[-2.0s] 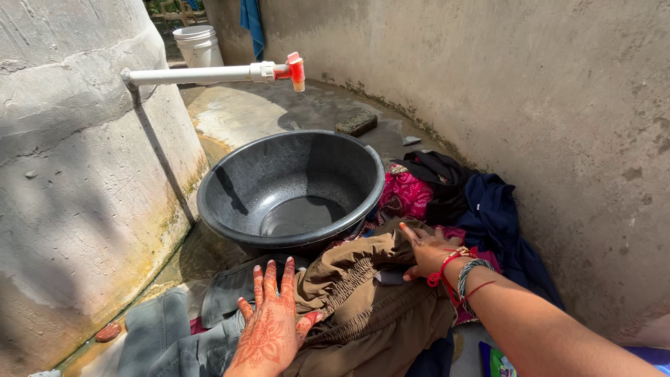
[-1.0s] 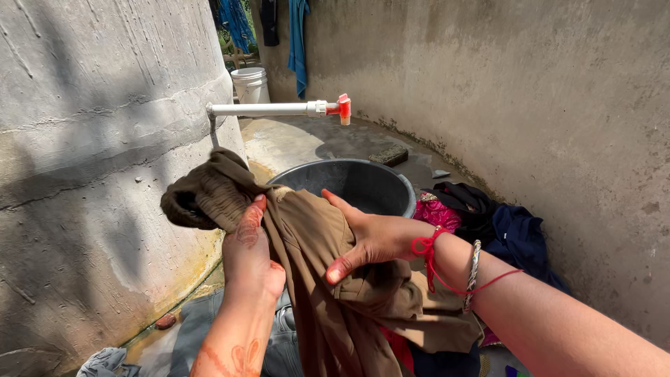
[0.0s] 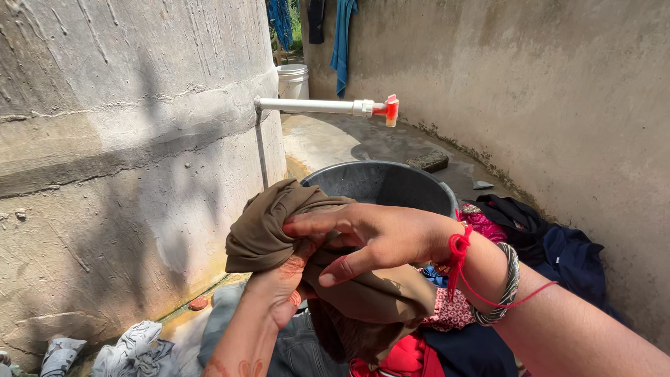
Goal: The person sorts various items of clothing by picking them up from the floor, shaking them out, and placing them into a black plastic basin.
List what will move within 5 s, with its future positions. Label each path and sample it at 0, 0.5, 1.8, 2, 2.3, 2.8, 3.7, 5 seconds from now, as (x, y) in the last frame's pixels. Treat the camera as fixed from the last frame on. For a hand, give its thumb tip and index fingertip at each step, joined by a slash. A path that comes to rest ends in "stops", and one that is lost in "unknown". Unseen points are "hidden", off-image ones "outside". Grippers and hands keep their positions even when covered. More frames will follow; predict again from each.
brown trousers: (330, 267) (353, 255) (389, 206) stops
red shirt with striped trim: (403, 358) (403, 358) outside (399, 364) (375, 303) (351, 258) (373, 192) (374, 226)
small white cloth: hidden hidden outside outside outside outside outside (403, 297)
left hand: (310, 230)/(322, 230) (325, 221)/(314, 250) (408, 309)/(399, 310) (397, 300)/(372, 286) (383, 291)/(374, 259) (295, 217)/(297, 208) (354, 252)/(346, 244) (407, 321)/(378, 282)
right hand: (332, 282)/(290, 229) (354, 242)/(320, 183) outside/(403, 374) (386, 309)/(377, 304) (372, 207)/(361, 210) (348, 226)/(345, 156) (416, 229)/(414, 220) (393, 248)/(386, 254)

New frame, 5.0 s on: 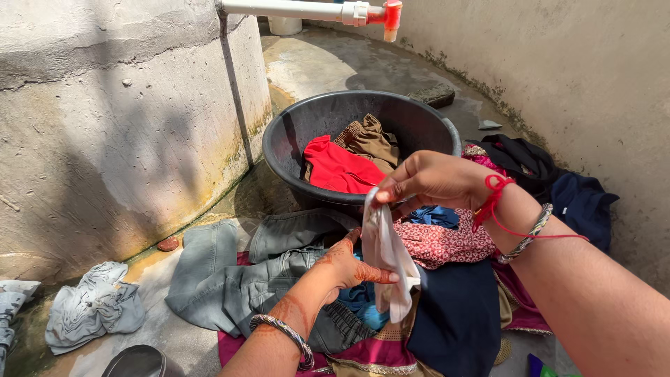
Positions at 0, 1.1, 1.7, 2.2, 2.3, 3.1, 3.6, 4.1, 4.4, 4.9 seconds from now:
small white cloth: (388, 257) (387, 148) (376, 190) (376, 190) (376, 190) (376, 190) (376, 190) hidden hidden hidden
blue ribbed garment: (433, 217) (433, 217) (422, 218) (410, 227) (372, 211) (291, 191) (277, 183) (237, 241) (241, 244) (211, 238)
left hand: (392, 280)/(362, 233) (369, 178)/(348, 145) (400, 237)/(391, 220) (403, 243)/(373, 212) (397, 232)/(371, 205) (229, 140)/(238, 136) (187, 196)/(184, 167) (265, 223)/(262, 162) (267, 194)/(260, 186) (197, 154)/(185, 139)
right hand: (381, 194)/(372, 201) (411, 143)/(416, 103) (434, 235)/(425, 217) (384, 206)/(401, 200) (347, 191)/(369, 182) (354, 273)/(330, 234) (319, 96)/(294, 80) (283, 173)/(272, 168) (308, 157)/(278, 126) (362, 84)/(341, 61)

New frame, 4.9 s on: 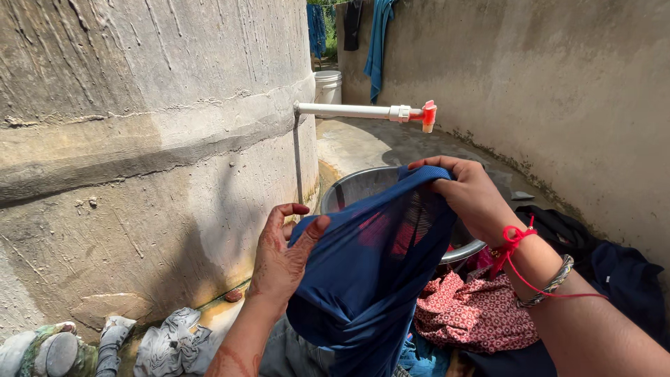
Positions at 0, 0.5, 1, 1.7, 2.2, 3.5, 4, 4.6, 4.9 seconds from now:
blue ribbed garment: (366, 272) (372, 295) (373, 294) (366, 286) (345, 312) (344, 323) (404, 247) (383, 334) (387, 308)
left hand: (322, 225)/(310, 215) (310, 248)/(319, 233) (330, 285)/(323, 276) (328, 278)/(323, 269) (325, 253)/(319, 235) (333, 246)/(347, 252) (292, 292)/(274, 284) (362, 263)/(353, 270) (366, 308)/(370, 287)
right hand: (421, 183)/(407, 168) (434, 252)/(422, 204) (381, 210)/(365, 213) (406, 187)/(391, 183) (375, 250)/(371, 244) (352, 291)/(351, 292) (522, 68)/(495, 88) (382, 314)/(355, 227) (397, 226)/(382, 219)

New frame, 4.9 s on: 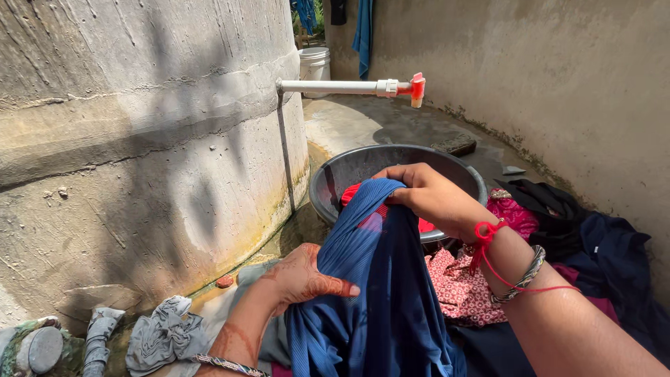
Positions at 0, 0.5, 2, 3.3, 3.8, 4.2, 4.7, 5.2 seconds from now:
blue ribbed garment: (372, 283) (373, 290) (337, 279) (351, 249) (413, 124) (427, 211) stops
red and white patterned garment: (463, 288) (463, 288) (463, 288) (463, 288) (463, 288) (458, 283) (449, 273) (389, 258)
left hand: (351, 283)/(356, 263) (318, 238)/(333, 231) (312, 211)/(324, 212) (324, 206)/(333, 197) (359, 229)/(335, 198) (403, 252)/(397, 231) (419, 292)/(404, 276) (345, 242)/(347, 233)
right hand: (381, 198)/(366, 191) (398, 232)/(391, 190) (342, 235)/(334, 215) (362, 273)/(359, 269) (416, 156)/(419, 111) (435, 260)/(432, 242) (426, 277)/(432, 278) (388, 211)/(372, 204)

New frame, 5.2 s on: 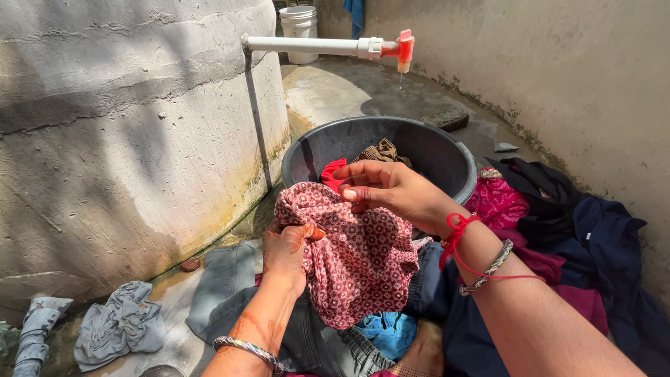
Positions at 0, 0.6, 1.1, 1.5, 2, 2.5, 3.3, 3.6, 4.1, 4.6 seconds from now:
red and white patterned garment: (351, 251) (284, 262) (292, 243) (307, 225) (202, 356) (279, 329) (326, 329) (317, 346) (322, 353) (328, 354)
left hand: (308, 227)/(312, 215) (177, 205)/(183, 199) (320, 272)/(299, 221) (255, 239)/(237, 213) (225, 235)/(259, 170) (299, 265)/(305, 233) (332, 260)/(323, 217) (305, 237)/(309, 213) (321, 242)/(322, 230) (328, 253)/(324, 234)
right hand: (353, 194)/(337, 184) (371, 171)/(362, 177) (371, 59)/(346, 65) outside (310, 210)/(312, 139) (287, 185)/(278, 161) (398, 209)/(388, 178) (340, 294)/(349, 218) (323, 288)/(322, 236) (349, 271)/(342, 227)

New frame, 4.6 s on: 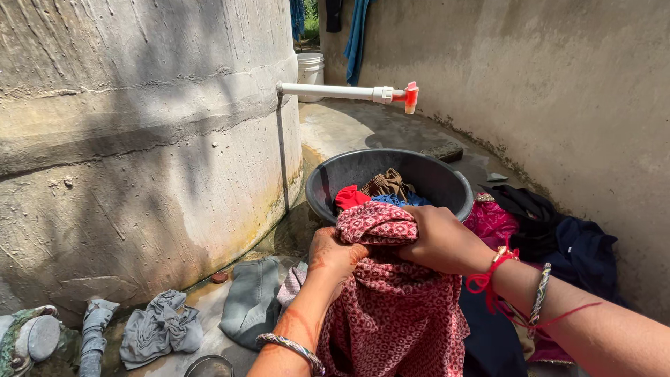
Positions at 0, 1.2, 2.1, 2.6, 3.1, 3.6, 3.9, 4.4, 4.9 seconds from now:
red and white patterned garment: (393, 293) (395, 297) (397, 280) (403, 283) (408, 268) (390, 291) (385, 293) (366, 272) (348, 292)
left hand: (369, 249)/(364, 237) (371, 242)/(364, 232) (386, 234)/(388, 216) (397, 250)/(392, 223) (394, 225)/(404, 217) (374, 224)/(382, 229) (381, 245)/(374, 235) (317, 232)/(302, 238) (284, 212)/(293, 211)
right hand: (392, 256)/(384, 227) (398, 256)/(394, 228) (410, 222)/(410, 204) (428, 230)/(404, 205) (416, 224)/(408, 178) (412, 238)/(388, 218) (402, 242)/(388, 221) (516, 151)/(500, 152) (436, 216)/(428, 220)

